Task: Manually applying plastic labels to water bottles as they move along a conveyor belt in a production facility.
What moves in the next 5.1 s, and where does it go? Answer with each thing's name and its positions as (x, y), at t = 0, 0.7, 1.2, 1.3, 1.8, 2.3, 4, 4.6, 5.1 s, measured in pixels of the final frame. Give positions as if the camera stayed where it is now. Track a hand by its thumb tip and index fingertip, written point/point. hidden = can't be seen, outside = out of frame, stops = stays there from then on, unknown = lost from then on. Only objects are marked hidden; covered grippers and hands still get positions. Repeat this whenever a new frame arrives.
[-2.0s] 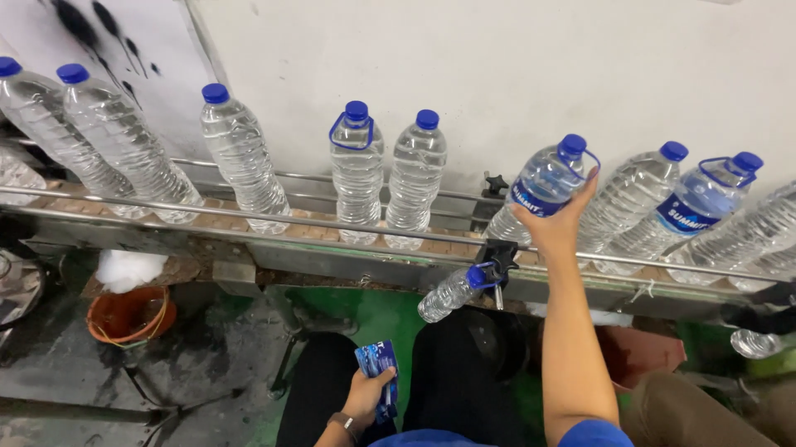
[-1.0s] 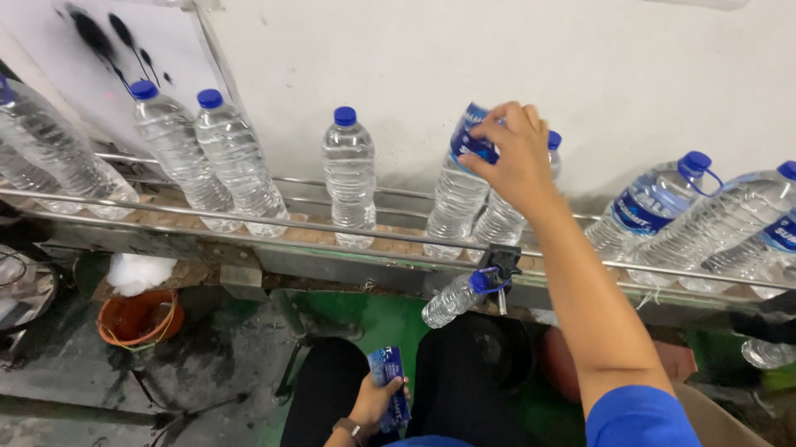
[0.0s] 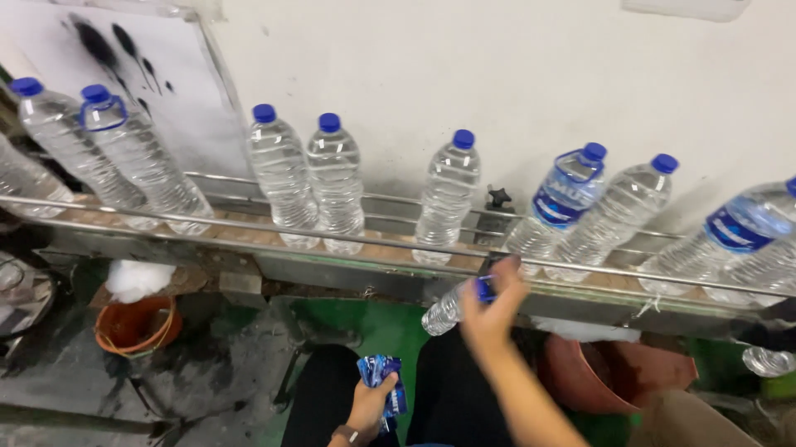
stack of blue labels: (383, 382) (380, 388) (377, 386) (377, 385) (377, 388) (375, 389) hidden (362, 365) (369, 395)
blue sleeve label: hidden (417, 120) (480, 114) (504, 119) (571, 184) (637, 211) (384, 392) (401, 372) (443, 234)
clear water bottle with blue cap: (336, 184) (336, 184) (336, 184) (336, 184) (517, 197) (575, 207) (708, 245) stops
left hand: (394, 373)/(390, 369) (388, 378)/(388, 369) (387, 376)/(386, 369) (388, 375)/(386, 369) (389, 377)/(386, 371) (380, 377)/(388, 368) outside/(261, 424) (391, 366)/(376, 353) (379, 374)/(381, 365)
right hand: (463, 286)/(489, 269) (427, 146)/(436, 136) (494, 132)/(499, 114) (502, 128)/(500, 110) (515, 144)/(544, 150) (600, 151)/(611, 155) (384, 387)/(382, 373) (401, 365)/(408, 369) (429, 242)/(435, 242)

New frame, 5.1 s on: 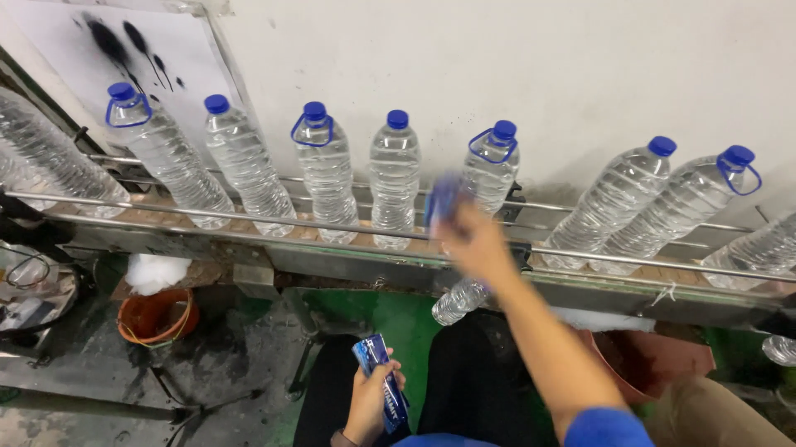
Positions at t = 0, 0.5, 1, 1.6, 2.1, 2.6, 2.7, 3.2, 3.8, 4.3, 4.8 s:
stack of blue labels: (381, 381) (382, 376) (391, 383) (378, 375) (400, 386) (390, 384) (385, 380) (377, 391) (382, 394) (386, 397) (377, 400)
blue sleeve label: (444, 205) (446, 145) (509, 177) (686, 210) stops
blue sleeve label: hidden hidden hidden (402, 351) (466, 117) (514, 185) outside stops
blue sleeve label: hidden hidden hidden hidden hidden hidden hidden (374, 231) (431, 144) (500, 166) (756, 188)
left hand: (390, 362)/(392, 353) (392, 367)/(388, 363) (398, 372)/(393, 367) (387, 354)/(386, 349) (409, 375)/(407, 369) (399, 369)/(392, 365) (392, 364)/(387, 363) (381, 367)/(382, 363) (390, 388)/(389, 375) (393, 389)/(393, 378) (385, 396)/(388, 384)
right hand: (438, 230)/(443, 230) (425, 171)/(472, 115) (475, 192)/(544, 141) (404, 364)/(400, 363) (453, 142)/(465, 116) (478, 209)/(557, 171) (457, 251)/(494, 226) (380, 245)/(380, 235) (385, 173)/(435, 98) (444, 198)/(494, 137) (660, 206)/(740, 198)

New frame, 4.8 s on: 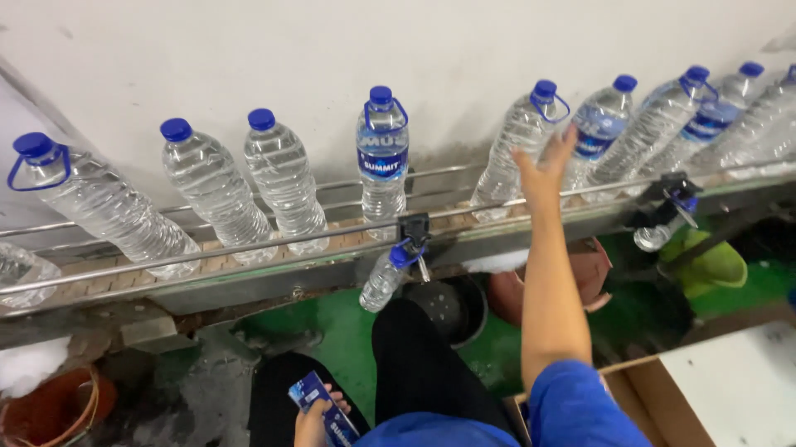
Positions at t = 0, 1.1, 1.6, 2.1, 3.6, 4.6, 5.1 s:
stack of blue labels: (323, 407) hidden (333, 359) (351, 359) (337, 367) (338, 377) (342, 373)
blue sleeve label: hidden hidden (356, 340) (423, 106) (548, 134) (548, 134) hidden
blue sleeve label: hidden hidden hidden hidden (233, 152) (376, 169) (376, 169)
blue sleeve label: hidden hidden hidden hidden hidden (333, 258) (343, 134)
clear water bottle with blue handle: (519, 149) (596, 128) (626, 136) (626, 136) hidden hidden hidden
right hand: (514, 147)/(572, 123) (559, 133)/(632, 129) (375, 356)/(361, 346) (422, 130)/(442, 85) (348, 158)/(384, 74) (341, 281)/(338, 280) (333, 168)/(351, 83)

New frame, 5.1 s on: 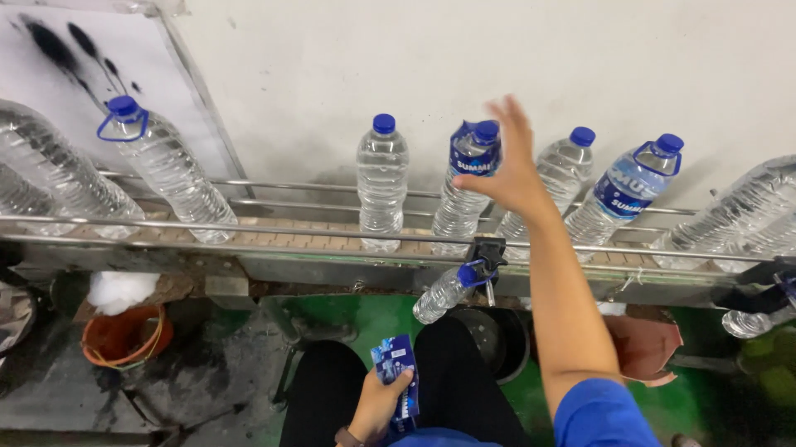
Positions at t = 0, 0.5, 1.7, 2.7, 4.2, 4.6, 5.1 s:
stack of blue labels: (397, 375) (392, 377) (372, 385) stops
blue sleeve label: (474, 151) (520, 183) (652, 194) (652, 194) hidden hidden hidden
blue sleeve label: hidden hidden (381, 284) (453, 186) (616, 199) stops
blue sleeve label: hidden hidden hidden hidden (392, 162) (439, 188) (561, 194)
left hand: (410, 369)/(408, 364) (405, 369)/(398, 362) (378, 360)/(383, 366) (388, 373)/(385, 367) (386, 373)/(383, 363) (386, 366)/(382, 364) (374, 356)/(380, 362)
right hand: (451, 180)/(485, 106) (491, 197)/(569, 163) (381, 306)/(381, 302) (433, 207)/(487, 151) (397, 181)/(451, 114) (423, 223)/(488, 179) (365, 326)/(363, 320)

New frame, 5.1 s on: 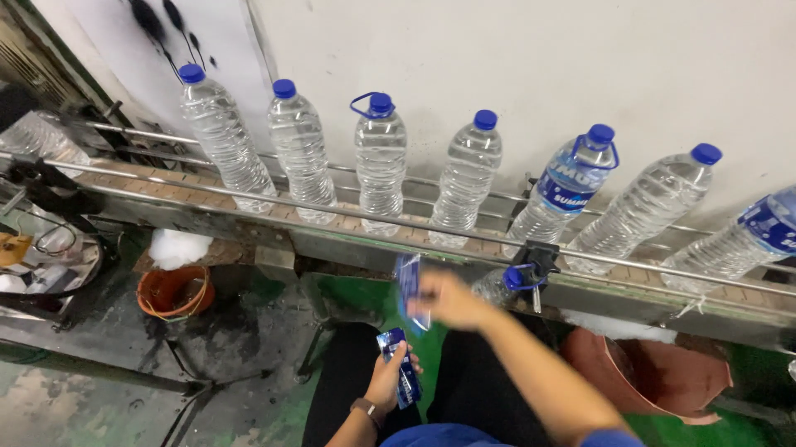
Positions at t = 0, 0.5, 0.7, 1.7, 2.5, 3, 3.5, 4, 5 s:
blue sleeve label: (410, 288) (429, 123) (453, 157) (697, 197) (697, 197) (697, 197) (697, 197) hidden hidden
blue sleeve label: hidden hidden hidden (437, 83) (479, 165) (563, 169) stops
right hand: (405, 309)/(403, 304) (412, 145)/(437, 92) (427, 177)/(487, 124) (419, 119)/(425, 110) (451, 177)/(507, 144) (410, 362)/(421, 328) (420, 369)/(406, 354) (422, 336)/(411, 337) (377, 110)/(384, 83)

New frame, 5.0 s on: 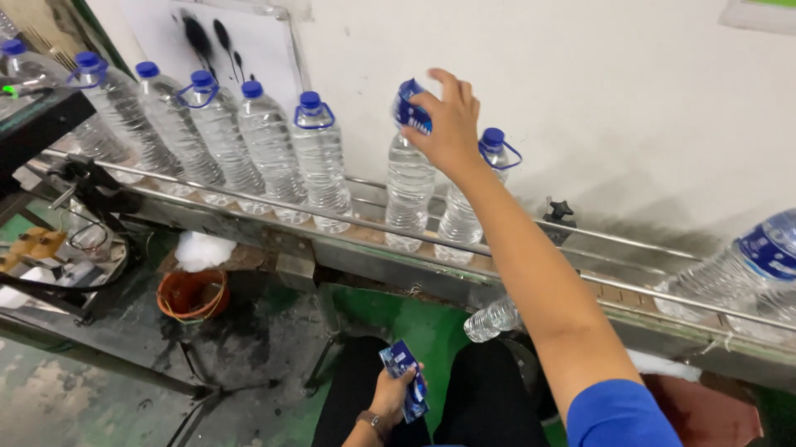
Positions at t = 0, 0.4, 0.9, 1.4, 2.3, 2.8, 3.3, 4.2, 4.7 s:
stack of blue labels: (404, 377) (404, 376) (405, 377) (399, 379) (406, 377) (407, 379) (414, 378) (433, 378) (433, 381)
blue sleeve label: (414, 108) (460, 188) (555, 201) stops
blue sleeve label: hidden hidden hidden (429, 351) (530, 164) (573, 199) outside stops
blue sleeve label: hidden hidden hidden hidden hidden hidden hidden (594, 176) (635, 215)
left hand: (414, 367)/(416, 363) (411, 366)/(412, 364) (417, 366)/(415, 364) (409, 355)/(413, 363) (415, 369)/(411, 365) (417, 370)/(415, 366) (429, 367)/(424, 363) (450, 371)/(446, 365) (452, 372)/(444, 362)
right hand: (403, 132)/(411, 106) (430, 196)/(496, 154) (430, 391)/(432, 351) (428, 352)/(422, 348) (479, 173)/(562, 132) (506, 207)/(602, 169) (511, 287)/(548, 260) (569, 193)/(632, 148) (602, 220)/(703, 197)

